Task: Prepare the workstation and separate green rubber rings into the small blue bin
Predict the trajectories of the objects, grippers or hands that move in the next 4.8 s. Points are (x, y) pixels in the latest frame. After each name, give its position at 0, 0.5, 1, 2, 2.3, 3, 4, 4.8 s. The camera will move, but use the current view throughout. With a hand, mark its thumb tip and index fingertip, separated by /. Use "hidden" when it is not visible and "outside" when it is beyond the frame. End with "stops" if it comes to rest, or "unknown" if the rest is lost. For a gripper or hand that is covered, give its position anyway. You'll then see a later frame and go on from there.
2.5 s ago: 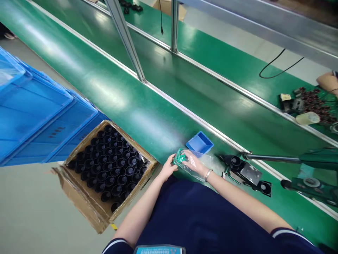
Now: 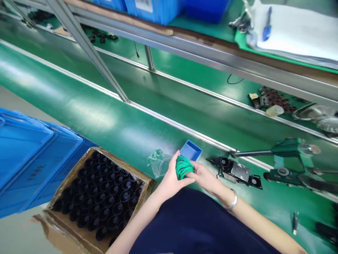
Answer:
bunch of green rubber rings: (184, 167) (197, 197) (197, 205) (202, 209) (203, 207) (209, 212) (206, 210) (206, 211)
left hand: (183, 180)/(169, 152) (184, 194)/(187, 180) (191, 197)/(189, 187) (200, 202)/(199, 189) (194, 196)/(198, 193) (194, 199)/(204, 192) (194, 196)/(199, 191) (196, 197)/(200, 193)
right hand: (176, 172)/(174, 168) (196, 191)/(193, 198) (206, 191)/(199, 196) (205, 210)/(204, 215) (213, 207)/(203, 197) (218, 201)/(212, 206) (222, 191)/(211, 193) (216, 202)/(203, 199)

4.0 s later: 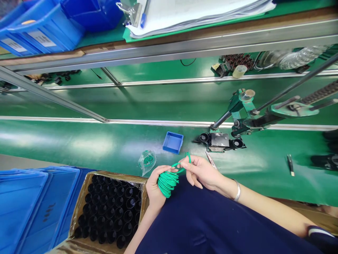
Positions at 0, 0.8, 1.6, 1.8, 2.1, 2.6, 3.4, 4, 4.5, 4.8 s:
right hand: (175, 161)/(174, 167) (171, 172)/(168, 174) (174, 175)/(167, 170) (175, 172)/(167, 167) (175, 173)/(169, 172) (174, 173)/(173, 176) (174, 166)/(176, 170) (170, 175)/(173, 177) (169, 171)/(169, 173) (170, 170)/(173, 174)

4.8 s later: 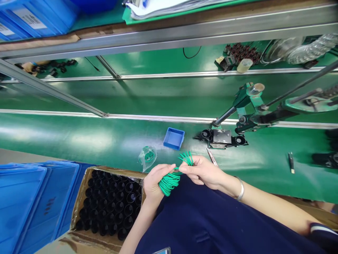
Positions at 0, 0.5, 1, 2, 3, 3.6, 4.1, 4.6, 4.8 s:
bunch of green rubber rings: (170, 181) (168, 181) (167, 179) (168, 174) (167, 183) (161, 193) (151, 206) (144, 213) (146, 209)
left hand: (164, 174)/(166, 166) (164, 172)/(165, 163) (162, 171)/(163, 163) (160, 167)/(162, 157) (161, 177)/(163, 169) (155, 185)/(156, 179) (146, 198)/(146, 191) (139, 205)/(138, 195) (141, 201)/(140, 191)
right hand: (173, 167)/(176, 171) (168, 172)/(169, 173) (169, 164)/(170, 167) (167, 161)/(172, 165) (169, 170)/(178, 171) (164, 179)/(166, 178) (152, 192)/(154, 191) (148, 185)/(151, 186) (143, 204)/(146, 203)

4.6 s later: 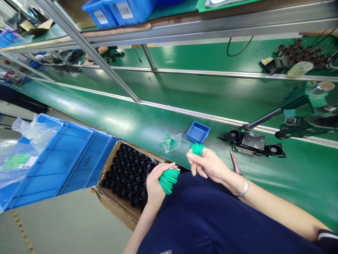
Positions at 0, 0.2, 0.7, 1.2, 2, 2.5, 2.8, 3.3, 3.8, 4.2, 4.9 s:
bunch of green rubber rings: (170, 179) (171, 177) (171, 173) (171, 168) (176, 168) (179, 167) (177, 167) (178, 165) (176, 165) (187, 150) (184, 155)
left hand: (165, 173)/(166, 164) (167, 171)/(168, 162) (167, 168)/(169, 159) (167, 163)/(168, 154) (171, 163)/(173, 156) (174, 162)/(175, 153) (172, 161)/(172, 151) (174, 160)/(174, 151) (170, 161)/(170, 150) (168, 163)/(169, 150) (167, 161)/(169, 157)
right hand: (179, 156)/(178, 161) (172, 170)/(172, 173) (177, 156)/(178, 162) (172, 161)/(172, 164) (187, 143)/(184, 150) (179, 159)/(179, 162) (186, 143)/(185, 150) (177, 157)/(177, 162) (176, 155)/(175, 159) (175, 155)/(177, 160) (170, 162)/(172, 166)

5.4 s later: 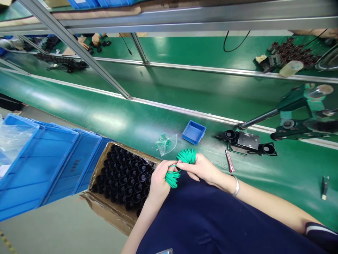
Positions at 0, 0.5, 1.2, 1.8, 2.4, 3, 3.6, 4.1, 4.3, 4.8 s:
bunch of green rubber rings: (185, 157) (190, 152) (186, 157) (185, 158) (184, 159) (187, 158) (198, 142) (184, 158) (185, 153) (189, 149)
left hand: (166, 168)/(169, 164) (163, 167)/(167, 159) (168, 169)/(171, 161) (166, 167)/(169, 163) (166, 164)/(169, 154) (163, 170)/(170, 160) (160, 168)/(166, 163) (163, 167)/(168, 154) (159, 167)/(165, 156) (157, 168)/(165, 163)
right hand: (170, 167)/(174, 172) (174, 160)/(177, 161) (173, 166)/(175, 169) (170, 168)/(173, 169) (170, 170)/(170, 172) (176, 167)/(181, 170) (182, 144)/(183, 151) (170, 167)/(177, 171) (173, 157)/(180, 162) (174, 155)/(178, 160)

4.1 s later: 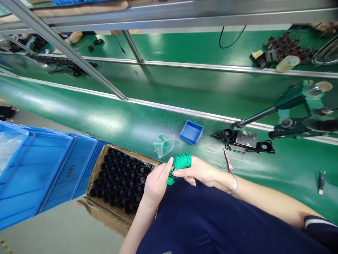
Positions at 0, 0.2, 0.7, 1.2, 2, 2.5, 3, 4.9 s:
bunch of green rubber rings: (182, 162) (183, 157) (186, 152) (183, 159) (183, 160) (182, 160) (181, 163) (203, 131)
left hand: (161, 171)/(165, 158) (157, 172)/(162, 161) (154, 172)/(162, 167) (156, 171)/(165, 163) (157, 171)/(162, 166) (156, 175)/(163, 167) (154, 172)/(162, 166) (159, 146)/(160, 144)
right hand: (167, 173)/(175, 176) (170, 162)/(178, 166) (172, 159)/(176, 164) (171, 169)/(177, 171) (168, 172)/(171, 174) (171, 168)/(178, 171) (166, 177)/(171, 176) (189, 133)/(194, 140)

